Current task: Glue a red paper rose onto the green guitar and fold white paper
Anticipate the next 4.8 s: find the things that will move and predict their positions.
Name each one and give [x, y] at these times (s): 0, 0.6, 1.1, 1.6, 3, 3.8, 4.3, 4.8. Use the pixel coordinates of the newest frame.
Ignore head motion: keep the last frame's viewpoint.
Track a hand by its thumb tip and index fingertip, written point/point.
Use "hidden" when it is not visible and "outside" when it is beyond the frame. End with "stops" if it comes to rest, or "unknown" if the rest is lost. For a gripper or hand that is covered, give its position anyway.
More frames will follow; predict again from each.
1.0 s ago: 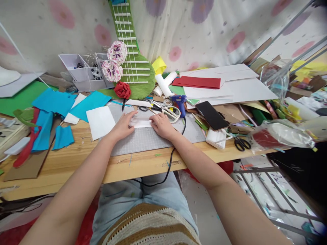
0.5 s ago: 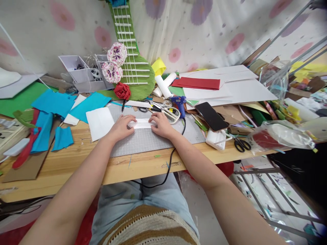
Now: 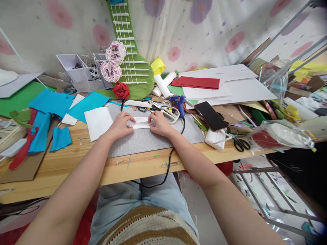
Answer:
left hand: [132, 128]/[135, 123] [132, 127]/[134, 124] [132, 127]/[134, 124] [132, 125]/[137, 121] [147, 133]/[149, 128] [144, 133]/[146, 128] [133, 124]/[134, 119] [125, 122]/[130, 123]
right hand: [152, 126]/[148, 122] [152, 126]/[148, 124] [150, 122]/[147, 123] [152, 120]/[149, 119] [151, 122]/[147, 116] [151, 124]/[146, 120] [151, 127]/[144, 127] [150, 129]/[142, 129]

